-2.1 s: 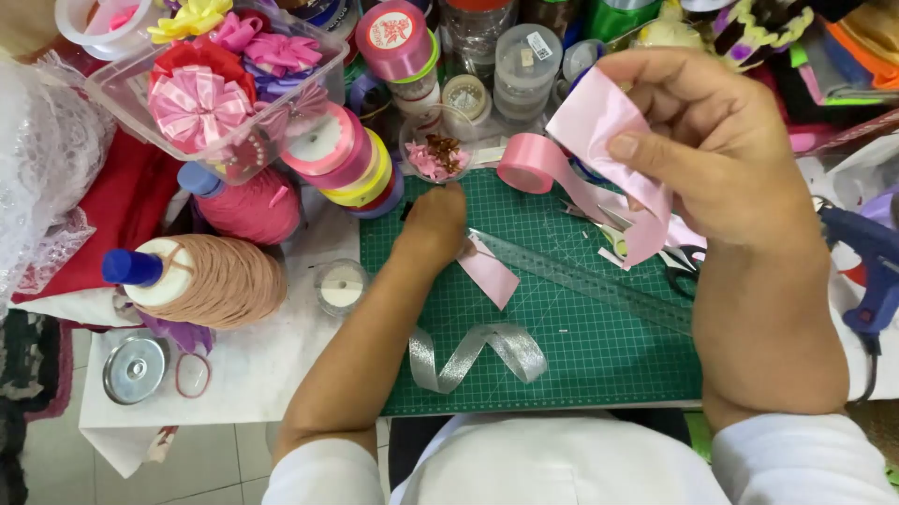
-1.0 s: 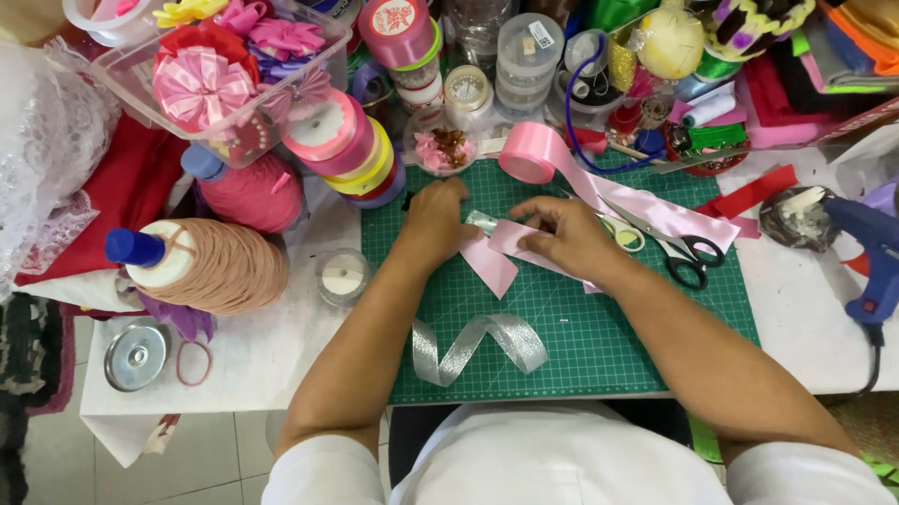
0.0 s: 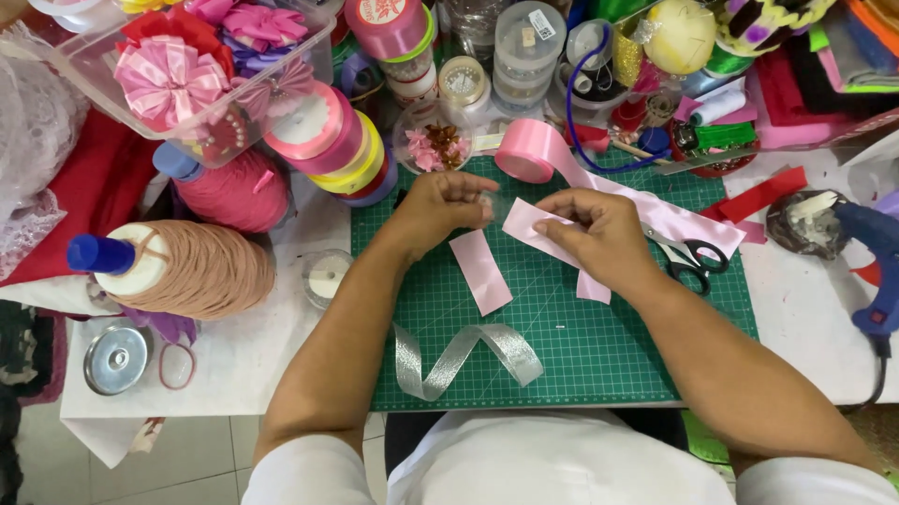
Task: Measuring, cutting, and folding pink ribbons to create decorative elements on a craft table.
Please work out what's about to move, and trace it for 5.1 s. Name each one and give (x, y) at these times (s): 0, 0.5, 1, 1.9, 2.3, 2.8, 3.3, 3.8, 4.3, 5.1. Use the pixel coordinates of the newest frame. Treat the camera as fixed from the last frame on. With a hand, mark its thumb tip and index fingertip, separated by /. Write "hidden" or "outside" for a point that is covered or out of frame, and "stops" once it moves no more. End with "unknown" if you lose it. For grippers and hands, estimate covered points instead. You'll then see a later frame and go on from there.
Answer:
cut pink satin ribbon strip: (551, 236) (569, 232) (567, 235) (547, 218) (540, 208) (545, 197) (554, 186) stops
clear plastic ruler: (625, 241) (644, 226) (653, 234) (628, 217) (632, 208) (610, 194) (619, 174) (622, 184) (634, 192) (631, 192)
left hand: (491, 216)/(496, 189) (517, 214)/(524, 180) (529, 222)/(535, 186) (502, 195)/(492, 141) (486, 185)/(466, 127) (473, 176)/(449, 119) (471, 171)/(437, 109) (463, 169)/(430, 110) (460, 163)/(426, 106) (452, 157)/(414, 106)
right hand: (536, 227)/(533, 209) (560, 215)/(568, 203) (552, 217)/(560, 203) (546, 231)/(567, 176) (556, 210)/(563, 196) (578, 234)/(596, 207) (607, 181)/(632, 156) (610, 200)/(640, 175) (611, 202)/(633, 192) (605, 200)/(627, 172)

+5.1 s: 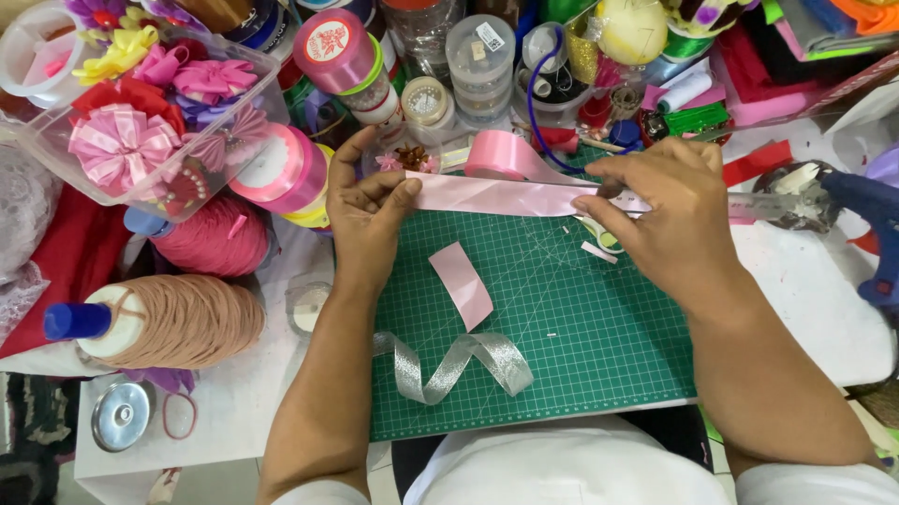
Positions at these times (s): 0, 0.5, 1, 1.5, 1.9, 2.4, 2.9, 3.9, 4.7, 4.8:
cut pink satin ribbon strip: (513, 198) (514, 198) (515, 218) (521, 238) (580, 203) (559, 244) (558, 261) stops
clear plastic ruler: (597, 194) (600, 198) (580, 223) (583, 255) (582, 254) (591, 254) (594, 254) (600, 254) (563, 168) (563, 161)
pink satin ribbon roll with loose end: (501, 154) (501, 154) (501, 154) (501, 154) (501, 154) (501, 154) (491, 149) (545, 160) (512, 86) (518, 101)
left hand: (414, 181)/(371, 136) (411, 180)/(370, 137) (438, 197)/(409, 146) (453, 231)/(448, 232) (456, 255)/(446, 252) (461, 238)/(457, 228) (563, 202)/(586, 153) (579, 168)/(598, 115) (484, 57)/(482, 9) (488, 66)/outside
right hand: (573, 205)/(589, 175) (568, 203)/(590, 172) (590, 222)/(597, 221) (587, 225)/(586, 228) (645, 181)/(645, 181) (579, 196)/(584, 173) (506, 253)/(520, 245) (515, 254)/(510, 248) (586, 190)/(588, 187) (579, 180)/(581, 176)

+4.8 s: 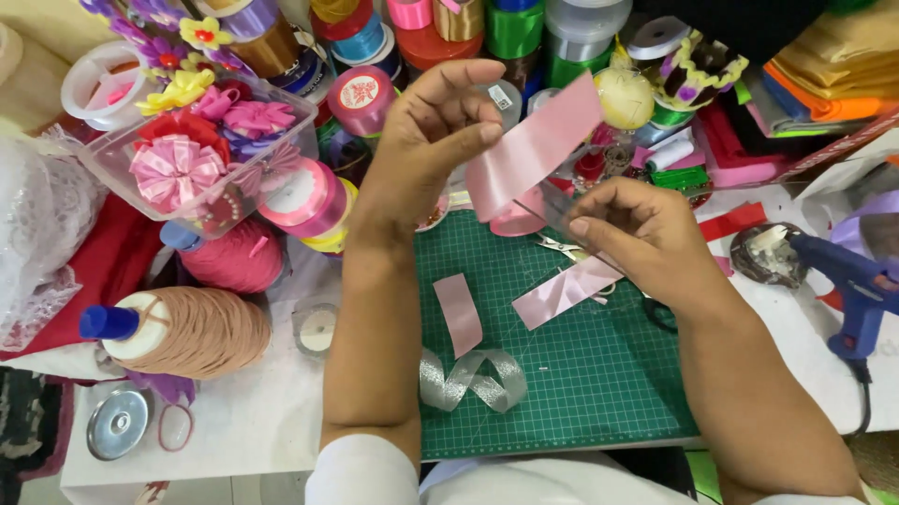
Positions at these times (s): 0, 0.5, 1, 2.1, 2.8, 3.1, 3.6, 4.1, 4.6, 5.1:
clear plastic ruler: (559, 208) (494, 124) (584, 79) (485, 147) (483, 178) (489, 184) (492, 177) (493, 175) (485, 167) (477, 169)
pink satin ribbon roll with loose end: (523, 154) (525, 116) (536, 104) (477, 109) (464, 151) (463, 148) (472, 151) (473, 152) (467, 152) (454, 154)
left hand: (500, 127)/(496, 72) (466, 132)/(448, 98) (544, 140)/(543, 141) (444, 124)/(470, 90) (412, 115)/(400, 85) (410, 114)/(406, 84) (417, 116)/(412, 91) (422, 116)/(413, 86) (399, 111)/(386, 85) (363, 102)/(348, 77)
right hand: (573, 226)/(575, 222) (488, 124)/(495, 114) (594, 91)/(596, 61) (487, 136)/(496, 136) (471, 163)/(485, 187) (474, 182)/(479, 178) (488, 176)/(483, 168) (492, 177)/(487, 172) (498, 181)/(496, 173) (513, 165)/(498, 160)

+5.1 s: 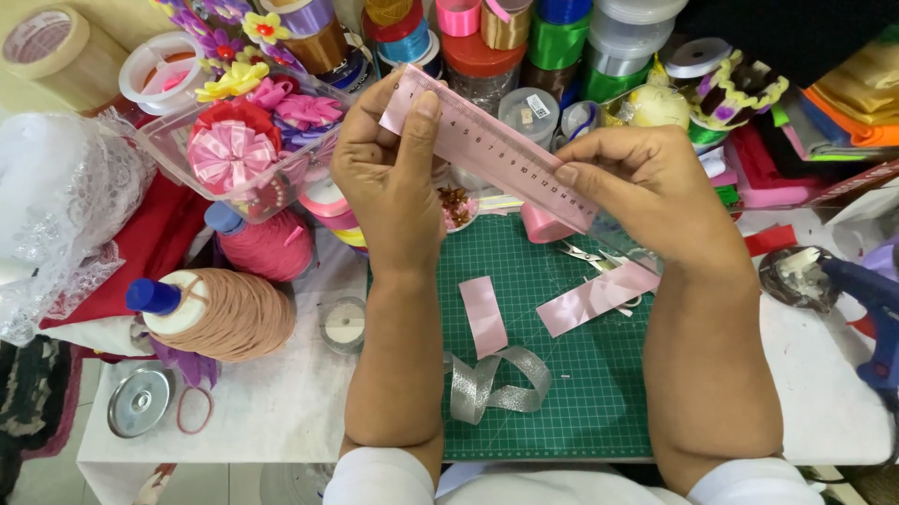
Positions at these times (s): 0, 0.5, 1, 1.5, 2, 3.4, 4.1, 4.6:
clear plastic ruler: (527, 171) (520, 169) (508, 165) (509, 166) (513, 176) (512, 252) (522, 337) (555, 367)
pink satin ribbon roll with loose end: (499, 157) (492, 155) (479, 154) (480, 155) (483, 160) (560, 169) (557, 168) (566, 154)
left hand: (427, 99)/(413, 76) (404, 96)/(395, 74) (381, 93)/(364, 71) (379, 96)/(364, 73) (389, 96)/(375, 73) (433, 151)/(421, 132) (451, 236)/(446, 223) (579, 151)/(585, 109)
right hand: (560, 170)/(544, 165) (571, 170)/(558, 172) (562, 174)/(554, 180) (566, 173)/(557, 184) (569, 168)/(559, 177) (592, 138)/(579, 140) (585, 151)/(572, 144) (584, 119)/(571, 121)

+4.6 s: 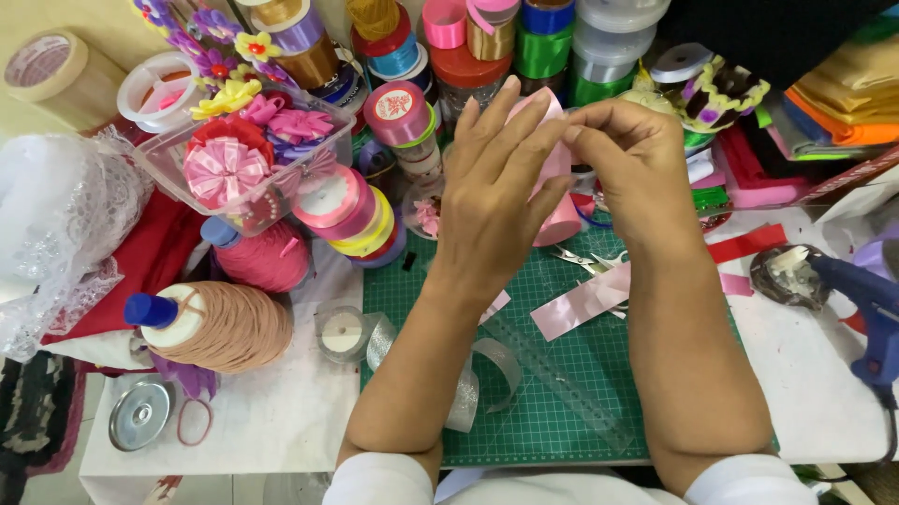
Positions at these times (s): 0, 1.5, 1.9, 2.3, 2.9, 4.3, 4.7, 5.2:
pink satin ribbon roll with loose end: (551, 161) (542, 168) (542, 171) (544, 173) (545, 173) (538, 204) (548, 265) (518, 311)
left hand: (564, 158)/(565, 118) (556, 176)/(550, 128) (564, 180)/(553, 110) (566, 182)/(559, 115) (564, 181)/(560, 116) (499, 188)/(598, 232) (564, 291)/(593, 289) (529, 281)/(555, 286)
right hand: (567, 127)/(555, 129) (559, 163)/(555, 143) (554, 166)/(555, 149) (554, 168)/(557, 158) (555, 163)/(560, 164) (542, 198)/(545, 199) (551, 329)/(559, 331) (514, 404)/(518, 399)

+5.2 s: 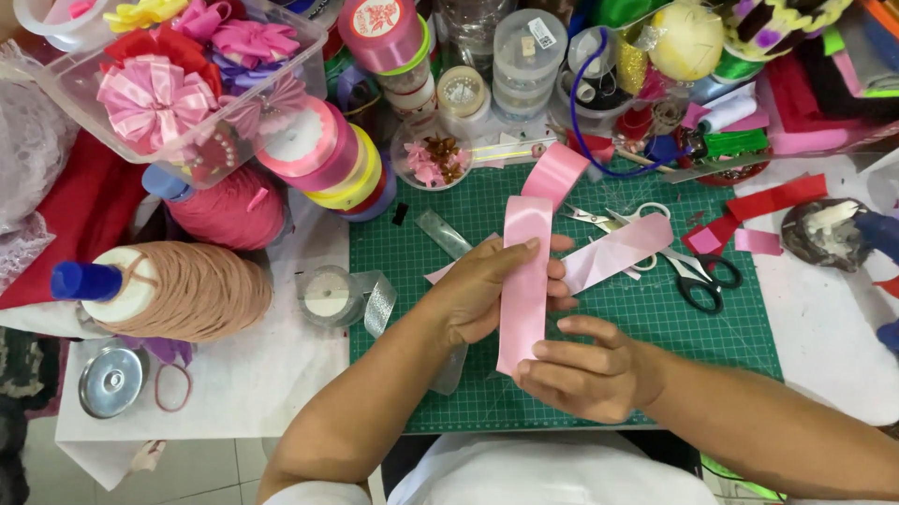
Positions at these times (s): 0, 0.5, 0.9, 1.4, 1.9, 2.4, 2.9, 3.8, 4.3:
pink satin ribbon roll with loose end: (525, 274) (515, 294) (511, 292) (530, 260) (553, 228) (545, 227) (538, 225) stops
left hand: (539, 240)/(567, 244) (533, 236)/(562, 245) (525, 229)/(554, 234) (530, 184)/(561, 183) (556, 151)/(591, 149) (539, 154)/(574, 151) stops
right hand: (519, 376)/(523, 372) (517, 403)/(506, 406) (502, 390)/(513, 398) (546, 324)/(528, 317) (536, 319)/(540, 326) (530, 317)/(534, 323) (538, 310)/(543, 320) (533, 310)/(539, 322) (535, 312)/(535, 318)

